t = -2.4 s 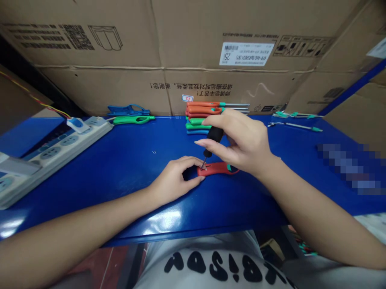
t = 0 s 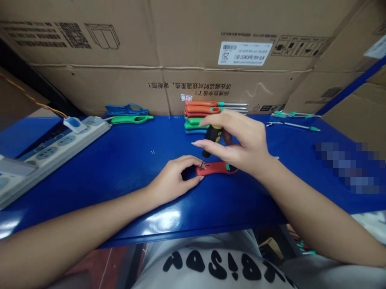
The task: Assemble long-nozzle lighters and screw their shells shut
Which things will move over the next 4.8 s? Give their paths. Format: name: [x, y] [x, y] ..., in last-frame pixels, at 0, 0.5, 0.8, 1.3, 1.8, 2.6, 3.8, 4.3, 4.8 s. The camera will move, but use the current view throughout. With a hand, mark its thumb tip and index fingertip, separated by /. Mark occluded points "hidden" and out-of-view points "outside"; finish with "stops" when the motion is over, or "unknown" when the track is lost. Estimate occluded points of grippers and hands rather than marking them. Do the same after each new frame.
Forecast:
black and yellow screwdriver: [210, 141] [209, 152] [212, 145] [201, 143] [203, 139] [206, 143] [209, 142] [203, 153] [209, 145]
red long-nozzle lighter: [220, 168] [217, 169] [219, 168] [218, 168] [220, 168] [218, 168] [218, 168] [199, 173] [208, 171]
right hand: [198, 146]/[197, 129] [205, 151]/[193, 135] [198, 151]/[197, 133] [205, 140]/[185, 126] [207, 132]/[188, 120] [207, 139]/[192, 128] [194, 148]/[194, 130] [186, 160]/[185, 142] [192, 157]/[193, 133]

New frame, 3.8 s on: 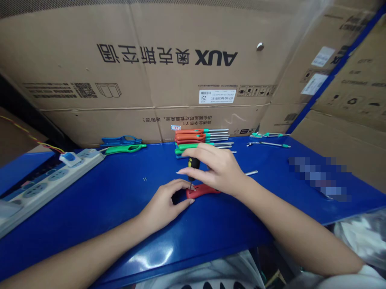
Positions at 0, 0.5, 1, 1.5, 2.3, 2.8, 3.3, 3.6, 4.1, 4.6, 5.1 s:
black and yellow screwdriver: [194, 168] [188, 177] [193, 170] [193, 166] [185, 169] [251, 118] [246, 145] [246, 145] [246, 145] hidden hidden
red long-nozzle lighter: [207, 189] [190, 196] [198, 193] [197, 192] [191, 196] [205, 191] [206, 186] [201, 167] [200, 161] stops
left hand: [191, 199]/[195, 191] [191, 197]/[192, 191] [191, 197]/[195, 190] [192, 198]/[194, 190] [193, 199]/[197, 195] [178, 204]/[188, 186] [185, 191]/[192, 183] [185, 173]/[187, 167] [186, 166]/[187, 161] [184, 164]/[183, 157] [163, 142]/[162, 133]
right hand: [181, 174]/[181, 159] [173, 185]/[174, 169] [179, 182]/[180, 161] [179, 172]/[183, 161] [173, 179]/[178, 161] [249, 121]/[251, 115] [244, 148]/[247, 145] [244, 149]/[247, 147] [243, 150]/[247, 147] [236, 144]/[237, 139] [234, 140]/[231, 135]

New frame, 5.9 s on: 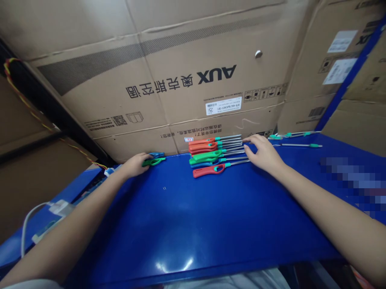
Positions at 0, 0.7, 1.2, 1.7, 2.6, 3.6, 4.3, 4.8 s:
blue lighter shell half: [154, 154] [165, 156] [161, 148] [220, 197] [213, 183] [209, 185] stops
blue lighter shell half: [154, 157] [165, 158] [161, 151] [219, 200] [210, 192] [218, 206] [210, 201] [212, 202]
metal nozzle with wires and teal collar: [297, 145] [297, 145] [297, 145] [297, 145] [297, 145] [293, 145] [268, 130] [215, 172]
left hand: [149, 166]/[155, 159] [164, 158]/[164, 154] [162, 147]/[160, 150] [215, 202]/[215, 203] [199, 199]/[200, 187] [205, 214]/[212, 204] [194, 210]/[200, 200] [198, 191]/[198, 174]
right hand: [245, 146]/[242, 143] [246, 146]/[242, 143] [244, 147]/[240, 144] [227, 206]/[219, 194] [225, 181]/[231, 182] [288, 147]/[288, 147] [269, 133]/[271, 131] [222, 177]/[221, 174]

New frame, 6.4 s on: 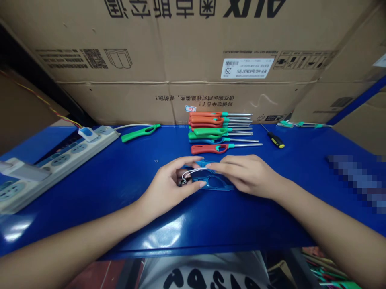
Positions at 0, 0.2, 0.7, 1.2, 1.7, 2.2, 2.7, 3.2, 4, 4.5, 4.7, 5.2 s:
metal nozzle with wires and teal collar: [209, 168] [222, 161] [245, 180] [247, 179] [245, 184] [239, 187] [232, 186] [233, 185] [234, 185] [233, 186] [233, 186] [224, 188]
left hand: [205, 183]/[203, 160] [199, 177]/[200, 160] [200, 177]/[205, 174] [202, 181]/[204, 180] [202, 185]/[206, 184] [203, 185]/[206, 184] [202, 185]/[205, 185] [197, 187]/[198, 185] [198, 192]/[201, 183] [197, 194]/[202, 183] [194, 192]/[203, 181] [202, 194]/[206, 180]
right hand: [225, 172]/[207, 168] [227, 165]/[215, 163] [236, 181]/[224, 184] [237, 182]/[237, 183] [238, 188]/[237, 189] [238, 187]/[241, 191] [236, 185]/[240, 191] [234, 185]/[239, 189] [234, 187]/[240, 189] [234, 186]/[239, 189] [235, 187]/[240, 188] [216, 183]/[214, 186]

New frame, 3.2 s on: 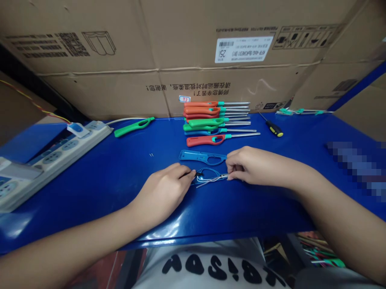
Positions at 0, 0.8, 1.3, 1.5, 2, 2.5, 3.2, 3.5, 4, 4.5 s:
metal nozzle with wires and teal collar: [226, 176] [227, 176] [227, 177] [227, 176] [218, 179] [229, 173] [226, 174] [226, 173] [224, 173] [222, 174]
left hand: [193, 179]/[194, 177] [194, 184]/[197, 175] [193, 186]/[198, 175] [190, 184]/[199, 173] [198, 186]/[202, 172] [197, 190]/[204, 177] [189, 187]/[206, 182] [187, 187]/[203, 185] [188, 188]/[204, 185] [190, 186]/[206, 183]
right hand: [231, 176]/[235, 179] [231, 178]/[236, 180] [230, 177]/[235, 180] [231, 178]/[236, 179] [212, 175]/[210, 178] [220, 165]/[219, 167] [226, 183]/[223, 180] [219, 181]/[225, 181] [219, 180]/[219, 181] [220, 180]/[217, 181]

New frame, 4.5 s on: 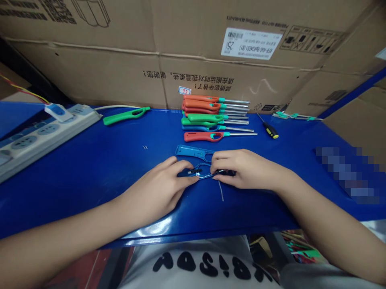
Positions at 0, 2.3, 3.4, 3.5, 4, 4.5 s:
metal nozzle with wires and teal collar: [220, 172] [234, 169] stops
small teal trigger piece: hidden hidden [304, 100] [298, 91] [221, 150] [214, 166]
left hand: [186, 182]/[203, 180] [183, 181]/[200, 173] [189, 177]/[204, 167] [189, 176]/[203, 168] [194, 178]/[202, 169] [195, 177]/[203, 169]
right hand: [217, 178]/[214, 178] [278, 123]/[281, 120] [300, 90]/[300, 92] [293, 85]/[287, 88] [217, 145]/[222, 144] [217, 162]/[220, 164]

